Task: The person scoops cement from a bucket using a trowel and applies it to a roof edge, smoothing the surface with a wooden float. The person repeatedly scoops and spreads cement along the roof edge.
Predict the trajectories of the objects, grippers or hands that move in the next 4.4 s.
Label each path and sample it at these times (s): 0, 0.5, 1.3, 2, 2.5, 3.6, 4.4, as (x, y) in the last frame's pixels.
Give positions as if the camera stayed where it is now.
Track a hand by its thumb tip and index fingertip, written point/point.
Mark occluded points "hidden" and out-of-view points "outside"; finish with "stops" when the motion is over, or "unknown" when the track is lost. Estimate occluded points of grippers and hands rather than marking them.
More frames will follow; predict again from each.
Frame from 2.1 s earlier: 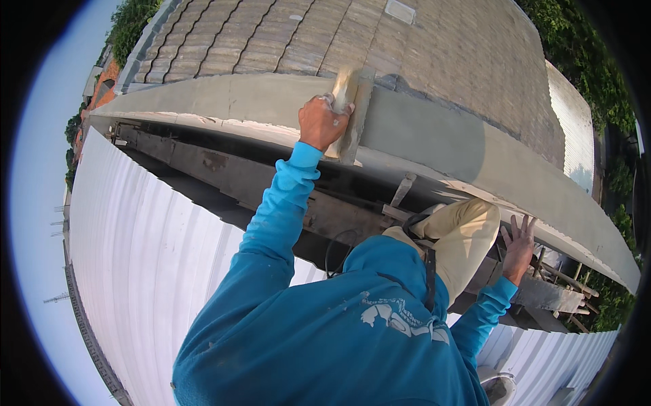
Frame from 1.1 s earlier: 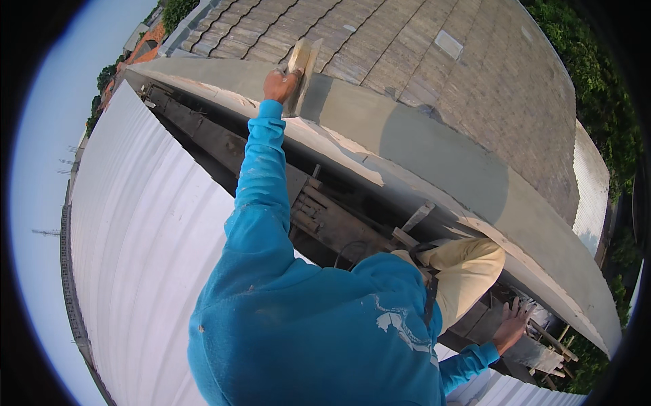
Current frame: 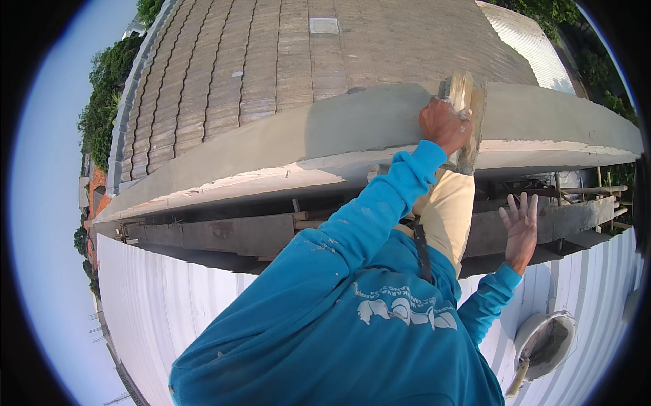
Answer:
wooden float: (466, 120) (573, 205) (556, 242) (552, 323) (554, 324) (451, 136) (225, 163)
metal trowel with wooden handle: (524, 365) (524, 365) (532, 362) (525, 379) (525, 372) (527, 360) (527, 360)
left hand: (469, 117)/(450, 114) (577, 190)/(576, 200) (547, 237)/(552, 235) (562, 317)/(559, 326) (566, 315)/(565, 322) (440, 126)/(452, 122) (227, 159)/(221, 163)
right hand: (531, 214)/(534, 196) (554, 339)/(566, 331) (522, 381)/(526, 384) (503, 374)/(509, 381) (501, 367)/(517, 376) (561, 336)/(568, 340) (564, 178)/(573, 166)

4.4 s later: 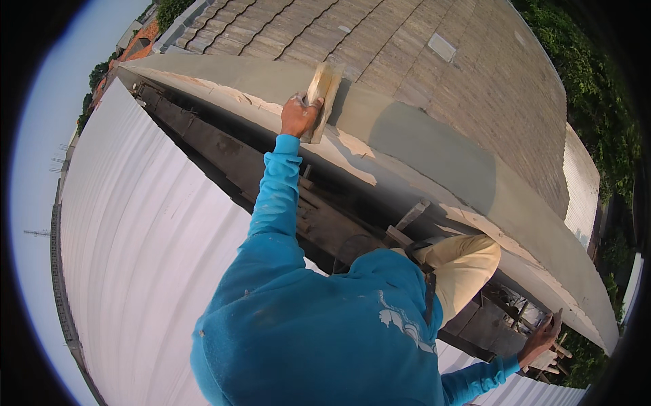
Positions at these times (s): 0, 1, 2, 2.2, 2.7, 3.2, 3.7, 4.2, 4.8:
wooden float: (323, 101) (521, 226) (472, 174) (473, 177) stops
white cement bucket: outside outside outside outside outside outside (554, 333) (590, 114) (379, 12)
metal trowel with wooden handle: outside outside outside outside outside (476, 405) (543, 344) (612, 172) (398, 25)
left hand: (321, 99)/(308, 97) (519, 237)/(517, 216) (447, 153)/(454, 140) (455, 146)/(456, 147) (450, 140)/(451, 143) (350, 121)/(343, 116) (253, 185)/(236, 186) (240, 220)/(215, 221) (241, 222)/(215, 222)
right hand: (553, 315)/(562, 311) (521, 327)/(527, 323) outside outside outside (517, 334)/(522, 333) (524, 263)/(529, 258) (598, 173)/(600, 165) outside/(420, 1)

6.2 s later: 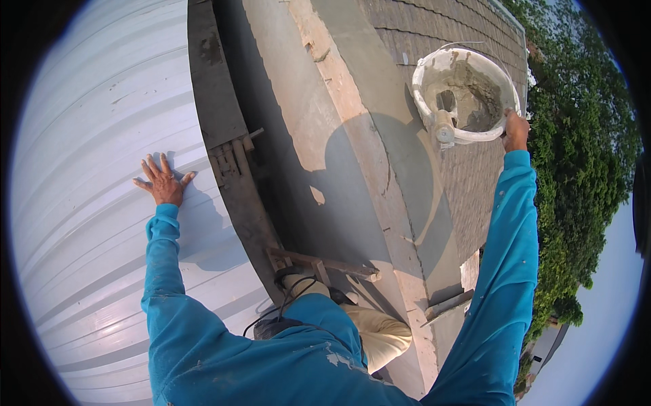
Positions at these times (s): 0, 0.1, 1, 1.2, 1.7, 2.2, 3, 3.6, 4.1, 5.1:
white cement bucket: (466, 96) (465, 98) (452, 63) (447, 56) (453, 72) (450, 69) (463, 99) (475, 144) (498, 183) outside
metal trowel with wooden handle: (445, 115) (444, 116) (432, 85) (427, 80) (434, 104) (403, 91) (419, 137) (426, 180) (440, 191) outside
right hand: (505, 108)/(503, 111) (502, 109)/(501, 111) (495, 68)/(496, 73) (489, 61)/(491, 66) (497, 69)/(499, 72) (496, 75)/(496, 78) (511, 98)/(511, 102) (526, 146)/(526, 142) (541, 205)/(539, 199) outside

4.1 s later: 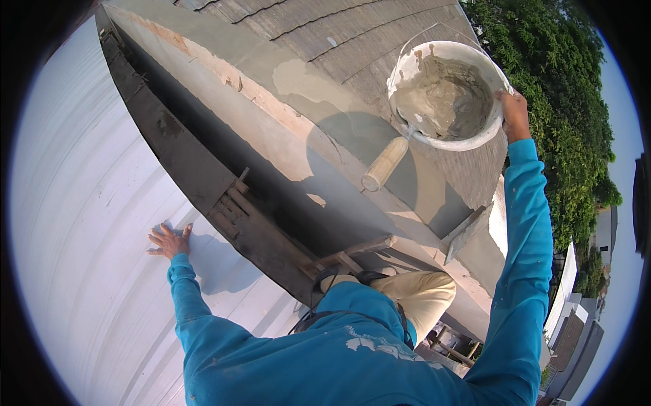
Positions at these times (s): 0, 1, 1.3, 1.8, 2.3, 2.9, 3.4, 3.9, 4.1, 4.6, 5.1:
wooden float: (464, 234) (464, 234) (464, 234) (464, 234) (464, 234) (464, 234) (466, 238) (410, 175) (334, 118) (265, 73) (271, 71)
white cement bucket: (449, 95) (499, 396) outside outside outside outside hidden hidden hidden hidden hidden
metal trowel with wooden handle: (409, 135) (530, 364) outside outside outside (476, 392) (476, 392) (476, 392) (476, 392) (476, 392) hidden
left hand: (188, 229)/(160, 226) (267, 182)/(239, 162) (295, 180)/(272, 157) (315, 176)/(297, 155) (374, 214)/(365, 210) (420, 227)/(426, 242) (435, 243)/(438, 246) (381, 181)/(391, 168) (330, 123)/(318, 111) (265, 67)/(255, 74) (269, 67)/(246, 65)
right hand: (497, 89)/(493, 86) outside outside outside outside outside (471, 390)/(475, 402) (491, 328)/(502, 333) (492, 321)/(504, 325) (496, 301)/(500, 299) (409, 202)/(433, 180)

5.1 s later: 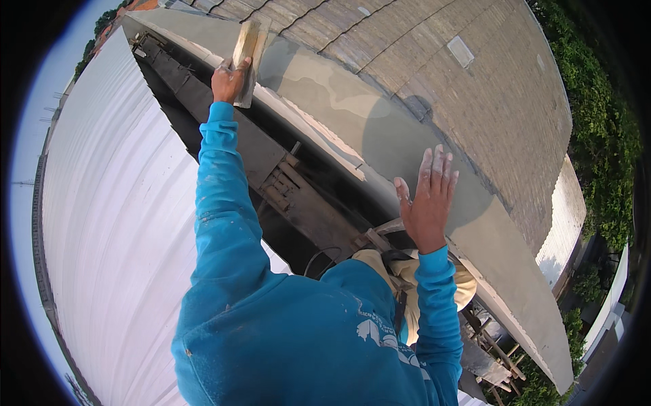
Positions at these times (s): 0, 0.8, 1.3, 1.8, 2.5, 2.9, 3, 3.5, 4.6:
wooden float: (249, 61) (278, 57) (273, 54) (251, 47) (247, 39) (253, 46) (284, 60) (238, 36) (328, 88)
left hand: (249, 58)/(234, 60) (279, 58)/(265, 61) (275, 61)/(262, 58) (254, 50)/(240, 52) (247, 42)/(234, 46) (257, 46)/(243, 52) (284, 59)/(271, 55) (235, 39)/(225, 43) (330, 92)/(314, 80)
right hand: (402, 181)/(432, 154) (392, 169)/(423, 148) (398, 172)/(424, 150) (401, 176)/(424, 152) (404, 178)/(425, 153) (405, 181)/(426, 155) (407, 180)/(427, 155) (406, 181)/(426, 155) (412, 164)/(428, 147)

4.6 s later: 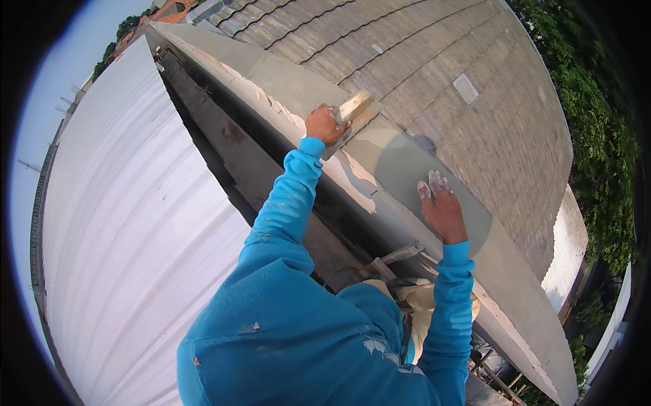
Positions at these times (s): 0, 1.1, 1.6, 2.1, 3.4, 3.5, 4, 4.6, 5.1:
wooden float: (349, 120) (504, 278) (386, 109) (462, 224) (462, 229) (482, 249) (518, 310) (557, 349) (545, 290)
left hand: (350, 124)/(336, 112) (498, 286)/(502, 275) (389, 112)/(368, 106) (452, 230)/(450, 210) (468, 230)/(456, 212) (488, 250)/(478, 233) (512, 318)/(514, 309) (555, 354)/(561, 332) (544, 300)/(537, 281)
right hand: (422, 190)/(435, 176) (505, 323)/(513, 302) (518, 345)/(524, 333) (516, 332)/(523, 321) unknown

